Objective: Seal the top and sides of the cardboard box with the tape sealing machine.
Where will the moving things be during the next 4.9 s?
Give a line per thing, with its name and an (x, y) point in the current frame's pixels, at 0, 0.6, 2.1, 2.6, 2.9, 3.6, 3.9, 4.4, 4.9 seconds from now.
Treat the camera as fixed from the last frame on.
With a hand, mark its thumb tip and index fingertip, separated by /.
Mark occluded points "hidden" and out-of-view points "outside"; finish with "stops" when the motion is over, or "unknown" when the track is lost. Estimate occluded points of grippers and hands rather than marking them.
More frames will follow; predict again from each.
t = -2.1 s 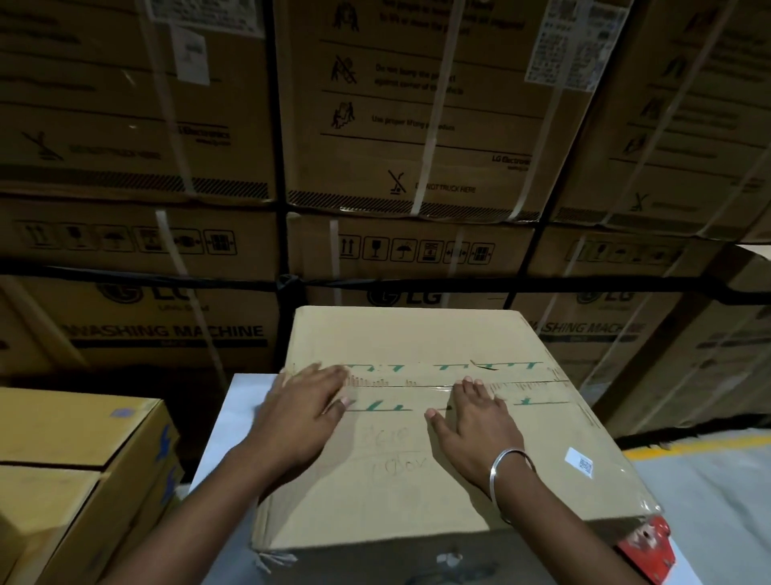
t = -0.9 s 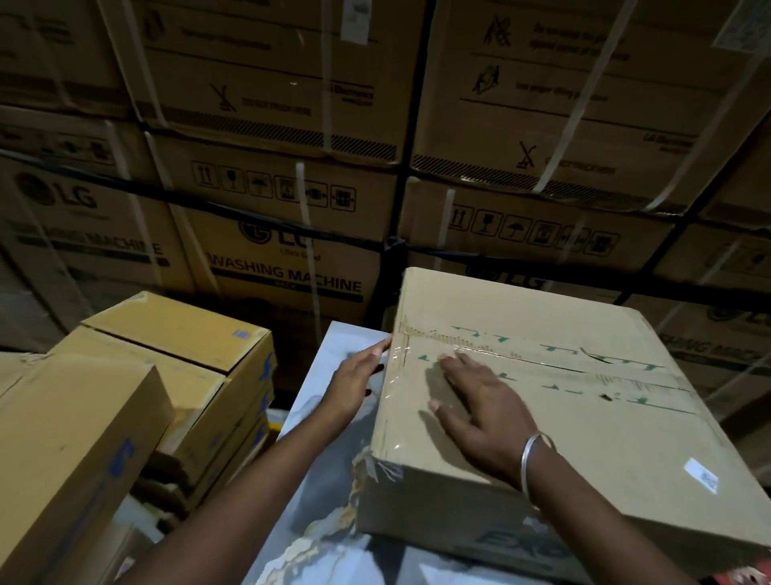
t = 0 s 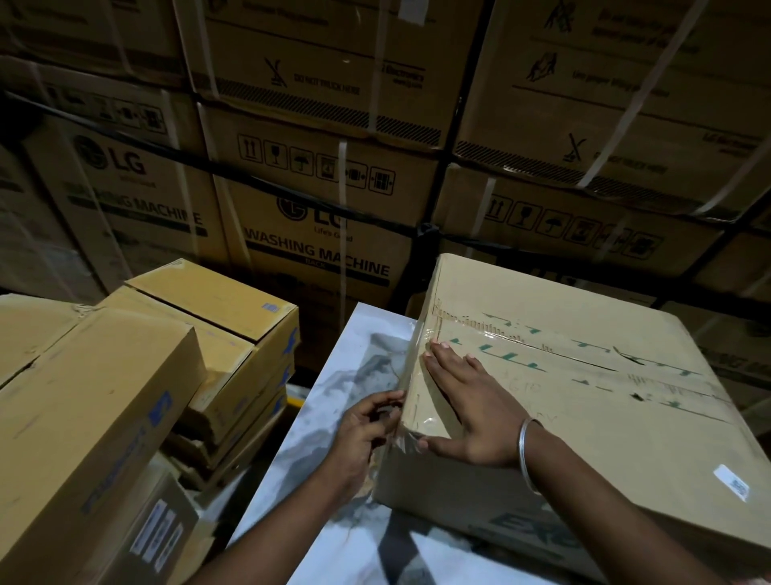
beige cardboard box with green markings: (572, 410) (573, 412) (588, 401) (577, 398) (570, 398) (573, 396) (570, 388) (521, 384) (519, 417)
left hand: (403, 423)/(412, 407) (401, 434)/(401, 400) (429, 308)/(430, 299) (447, 276)/(444, 277) (440, 271)/(439, 266) (443, 258)/(447, 264) (431, 258)/(434, 269) (374, 287)/(364, 299) (361, 392)/(342, 416)
right hand: (418, 440)/(424, 346) (427, 445)/(430, 341) (458, 331)/(491, 297) (465, 322)/(498, 298) (466, 322)/(497, 297) (464, 324)/(498, 298) (456, 328)/(487, 297) (450, 351)/(463, 309) (500, 389)/(508, 344)

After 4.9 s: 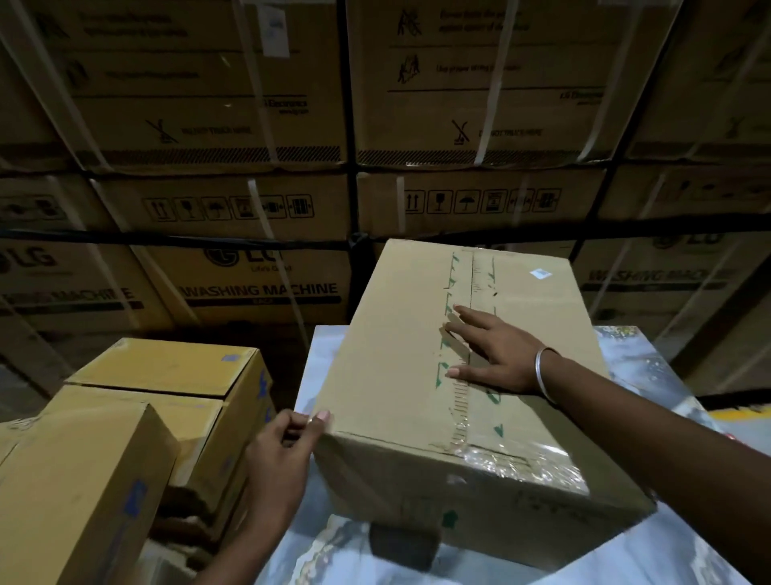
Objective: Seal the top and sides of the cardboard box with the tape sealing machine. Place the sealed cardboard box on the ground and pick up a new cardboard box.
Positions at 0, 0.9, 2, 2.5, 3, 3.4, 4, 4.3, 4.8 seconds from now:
beige cardboard box with green markings: (470, 386) (498, 399) outside outside outside outside (721, 513) (714, 520) (769, 516)
left hand: (320, 412)/(311, 441) (442, 371)/(380, 356) outside outside outside outside/(756, 436) (705, 551)/(661, 527) (696, 567)/(647, 531) outside/(737, 551)
right hand: (447, 367)/(448, 323) (585, 372)/(603, 377) outside outside outside outside outside outside outside

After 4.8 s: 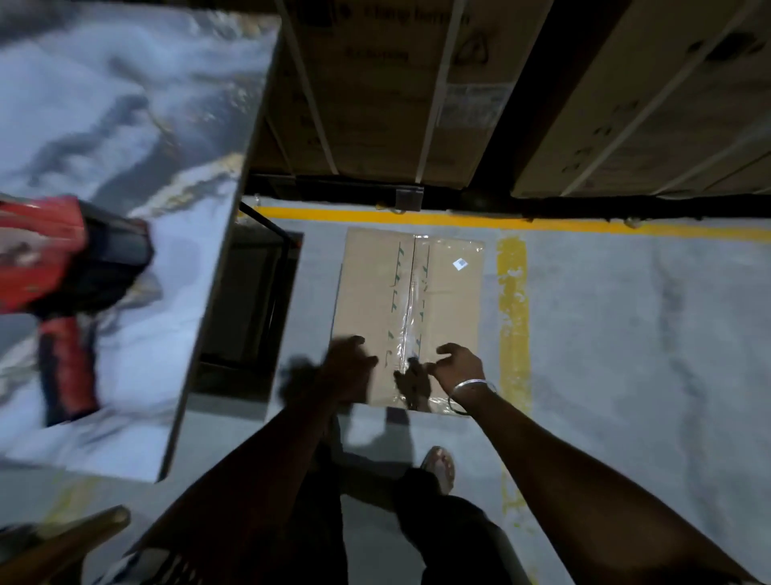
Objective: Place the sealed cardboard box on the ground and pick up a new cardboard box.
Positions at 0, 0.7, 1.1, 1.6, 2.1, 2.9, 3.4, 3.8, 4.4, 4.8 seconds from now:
left hand: (371, 361)/(353, 351) outside outside outside outside outside outside outside outside outside
right hand: (424, 367)/(435, 359) (63, 299)/(39, 309) outside outside outside outside outside outside outside outside

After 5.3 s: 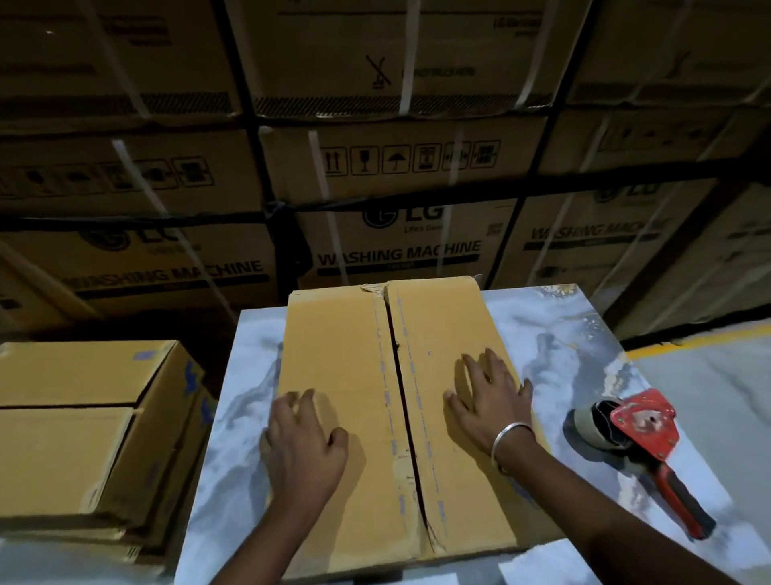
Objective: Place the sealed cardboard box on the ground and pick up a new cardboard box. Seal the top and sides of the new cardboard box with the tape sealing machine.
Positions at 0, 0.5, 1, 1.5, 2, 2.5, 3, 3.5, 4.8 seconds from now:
red handheld tape dispenser: (638, 434) (638, 434) (643, 427) (635, 421) (569, 318) (449, 336) (449, 343) (467, 337) (439, 312)
left hand: (336, 434)/(312, 401) (412, 383)/(392, 348) (410, 388)/(403, 358) (409, 390)/(404, 359) (413, 386)/(405, 354) (412, 384)/(403, 356) (388, 351)/(396, 340) (400, 348)/(409, 342) (373, 329)/(379, 333)
right hand: (448, 391)/(466, 356) (449, 389)/(461, 363) (636, 445)/(645, 446) (630, 459)/(638, 468) (538, 352)/(546, 376) (438, 358)/(434, 378) (445, 375)/(438, 397) (470, 367)/(451, 391) (435, 343)/(433, 376)

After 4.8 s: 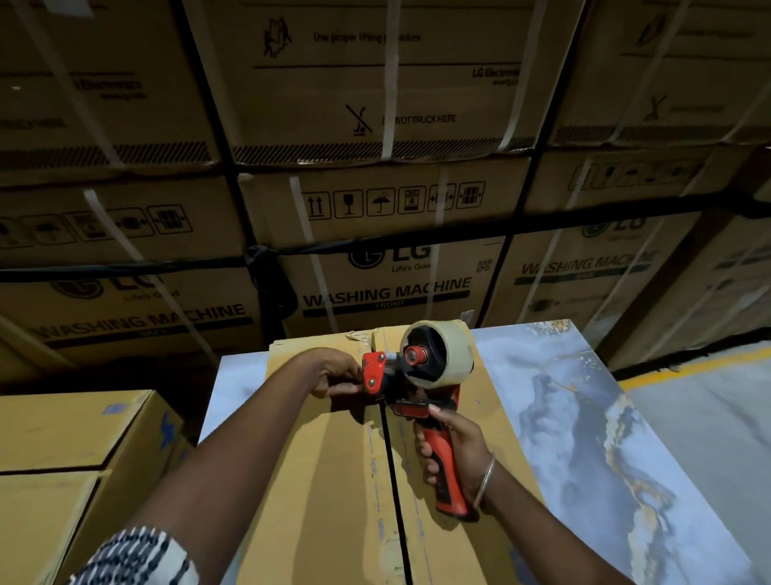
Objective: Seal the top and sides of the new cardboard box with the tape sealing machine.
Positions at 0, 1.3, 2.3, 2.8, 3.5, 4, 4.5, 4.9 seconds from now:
yellow-brown cardboard box with blue print: (385, 464) (378, 444) (386, 451) (388, 463) (392, 467) (393, 453) (389, 453) (388, 433)
red handheld tape dispenser: (424, 380) (404, 348) (394, 355) (394, 378) (396, 396) (397, 391) (407, 415) (405, 389)
left hand: (359, 383)/(365, 387) (374, 312)/(381, 313) (366, 333)/(367, 341) (367, 328)/(366, 331) (377, 372)/(387, 343) (379, 353)/(387, 323) (387, 378)/(396, 351) (382, 363)/(393, 336)
right hand: (422, 408)/(421, 444) (398, 365)/(393, 404) (390, 365)/(394, 404) (388, 391)/(394, 432) (393, 413)/(401, 458) (393, 405)/(393, 452) (400, 435)/(395, 480) (399, 399)/(404, 440)

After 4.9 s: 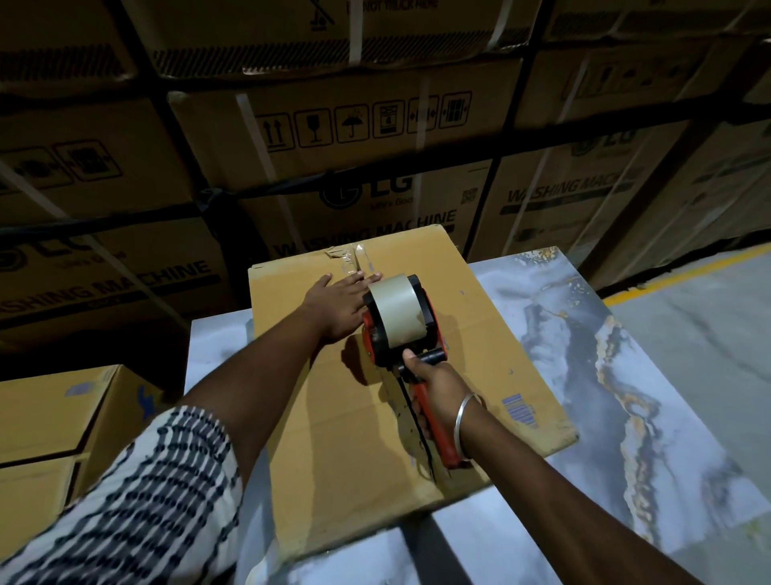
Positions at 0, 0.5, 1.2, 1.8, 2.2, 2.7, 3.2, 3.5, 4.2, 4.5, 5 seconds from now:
yellow-brown cardboard box with blue print: (385, 380) (385, 379) (384, 381) (385, 370) (381, 369) (386, 378) (393, 379) (400, 382) (401, 375) (405, 376) (410, 382)
red handheld tape dispenser: (405, 335) (427, 376) (444, 427) (440, 416) (457, 461) (475, 487) (493, 511) (482, 513) (498, 533) (506, 560) (514, 569)
left hand: (373, 310)/(381, 279) (380, 308)/(385, 278) (397, 347)/(412, 321) (398, 378)/(418, 352) (416, 368)/(434, 341) (433, 419)/(447, 385) (431, 415)/(448, 387) (429, 437)/(440, 402) (431, 426)/(449, 401) (440, 423)/(456, 401) (478, 477)/(469, 467)
right hand: (399, 347)/(409, 388) (425, 401)/(416, 438) (443, 453)/(463, 513) (437, 438)/(458, 495) (460, 487)/(479, 563) (475, 521)/outside (493, 551)/outside (485, 563)/(490, 569) outside outside outside

